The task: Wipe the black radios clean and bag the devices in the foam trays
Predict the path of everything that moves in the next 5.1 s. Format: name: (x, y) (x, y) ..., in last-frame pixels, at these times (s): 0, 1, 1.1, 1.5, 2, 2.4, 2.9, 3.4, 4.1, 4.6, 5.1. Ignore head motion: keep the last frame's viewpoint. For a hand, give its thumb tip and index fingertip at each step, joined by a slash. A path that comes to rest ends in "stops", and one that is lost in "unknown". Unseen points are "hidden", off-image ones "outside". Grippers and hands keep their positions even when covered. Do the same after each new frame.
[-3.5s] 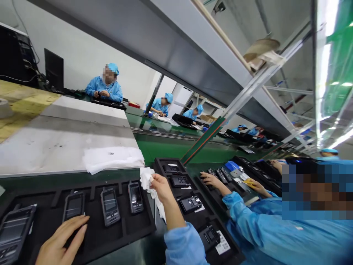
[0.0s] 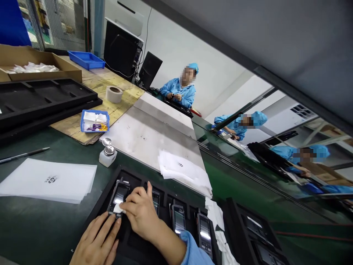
small white wiping pad: (117, 208) (117, 184) (112, 184) (123, 188) (118, 194) (119, 210) (152, 191) (147, 193) (158, 196) (152, 215) (168, 216)
left hand: (112, 235)/(121, 220) (114, 236)/(121, 220) (114, 236)/(121, 220) (113, 236)/(121, 220) (114, 236)/(121, 221) (110, 233)/(120, 221) (156, 254)/(163, 236) (154, 251)/(161, 232) (153, 251)/(160, 232) (153, 251)/(160, 232) (154, 252)/(163, 237)
right hand: (122, 201)/(115, 200) (124, 186)/(119, 186) (118, 188)/(113, 188) (127, 192)/(120, 192) (126, 196)/(120, 196) (127, 206)/(120, 205) (158, 195)/(152, 192) (154, 197)/(149, 197) (161, 201)/(156, 199) (157, 207)/(151, 206) (174, 219)/(170, 218)

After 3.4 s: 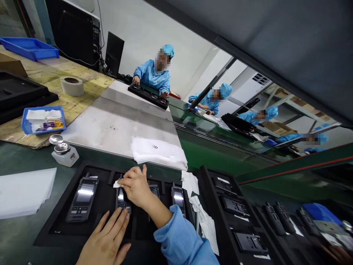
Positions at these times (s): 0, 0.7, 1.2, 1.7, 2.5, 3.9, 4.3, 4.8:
small white wiping pad: (117, 184) (129, 184) (123, 203) (139, 199) (150, 191) (202, 201) (177, 186) (176, 195)
left hand: (126, 235)/(131, 216) (126, 235)/(131, 216) (125, 235)/(131, 217) (126, 236)/(134, 219) (154, 238)/(164, 226) (162, 240)/(175, 231) (195, 249)/(195, 228) (189, 242)/(192, 228)
right hand: (125, 186)/(119, 187) (133, 187)/(127, 187) (129, 194)/(122, 195) (145, 201)/(140, 201) (156, 194)/(150, 195) (201, 200)/(196, 197) (183, 190)/(176, 189) (183, 196)/(177, 196)

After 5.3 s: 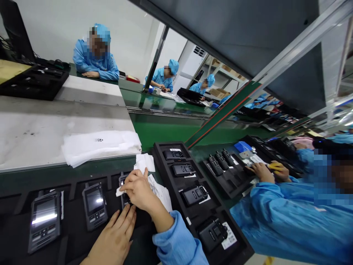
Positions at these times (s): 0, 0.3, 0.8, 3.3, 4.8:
small white wiping pad: (120, 191) (129, 200) (129, 179) hidden hidden
right hand: (125, 188)/(117, 191) (132, 193)/(124, 199) (137, 178)/(128, 181) (68, 251)/(64, 242) unknown

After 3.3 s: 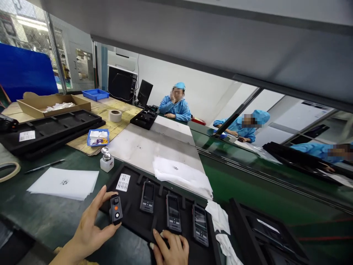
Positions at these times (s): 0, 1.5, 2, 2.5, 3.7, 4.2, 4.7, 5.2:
black handheld radio: (116, 209) hidden hidden outside (109, 261) (104, 244) (101, 247) (106, 239)
translucent plastic bag with recycling logo: (65, 183) (62, 185) (63, 204) (64, 212) (71, 218) (70, 216) (72, 224) (83, 226)
left hand: (115, 214)/(103, 186) (94, 192)/(90, 192) (85, 216)/(84, 219) (89, 224)/(91, 226) (94, 223)/(101, 222) (88, 221)/(97, 214) (92, 230)/(98, 219) (96, 244)/(110, 212)

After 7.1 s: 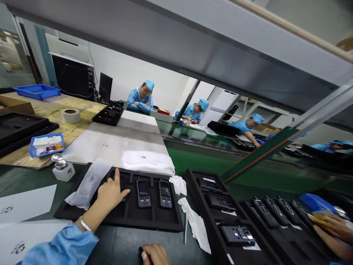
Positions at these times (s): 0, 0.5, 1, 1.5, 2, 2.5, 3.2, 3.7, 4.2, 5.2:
black handheld radio: (120, 188) (121, 241) (122, 249) (119, 249) (112, 252) (105, 262) (93, 255) (87, 259) (73, 243) (106, 189)
translucent plastic bag with recycling logo: (25, 241) (25, 241) (10, 251) (33, 250) (51, 247) (58, 251) (57, 247) (65, 258) (82, 236) (105, 194)
left hand: (124, 185)/(115, 169) (102, 257)/(125, 209) (61, 242)/(63, 239) (67, 243)/(66, 251) (75, 247)/(75, 260) (72, 252)/(84, 240) (75, 254)/(72, 255) outside/(88, 232) (88, 240)/(78, 208) (117, 182)/(107, 165)

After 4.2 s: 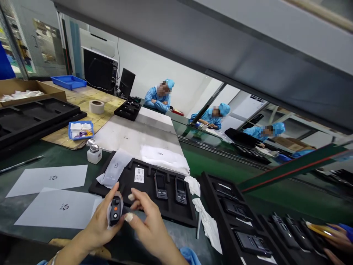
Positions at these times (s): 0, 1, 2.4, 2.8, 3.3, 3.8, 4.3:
black handheld radio: (115, 211) (136, 174) (140, 174) stops
black handheld radio: (161, 185) (161, 185) (144, 243) (142, 231) (136, 245) (135, 236) (128, 231)
translucent plastic bag with recycling logo: (110, 210) (134, 178) (140, 174) stops
translucent plastic bag with recycling logo: (58, 208) (58, 208) (72, 200) (99, 205) (101, 209) (101, 210) (99, 214)
left hand: (122, 212)/(116, 184) (143, 170)/(134, 154) (94, 208)/(94, 211) (113, 218)/(113, 225) (112, 218)/(118, 208) (114, 217)/(120, 206) (121, 229)/(116, 223)
right hand: (125, 215)/(129, 190) (166, 185)/(164, 182) (148, 250)/(151, 222) (144, 240)/(154, 219) (132, 259)/(144, 231) (133, 253)/(143, 225) (127, 244)/(137, 217)

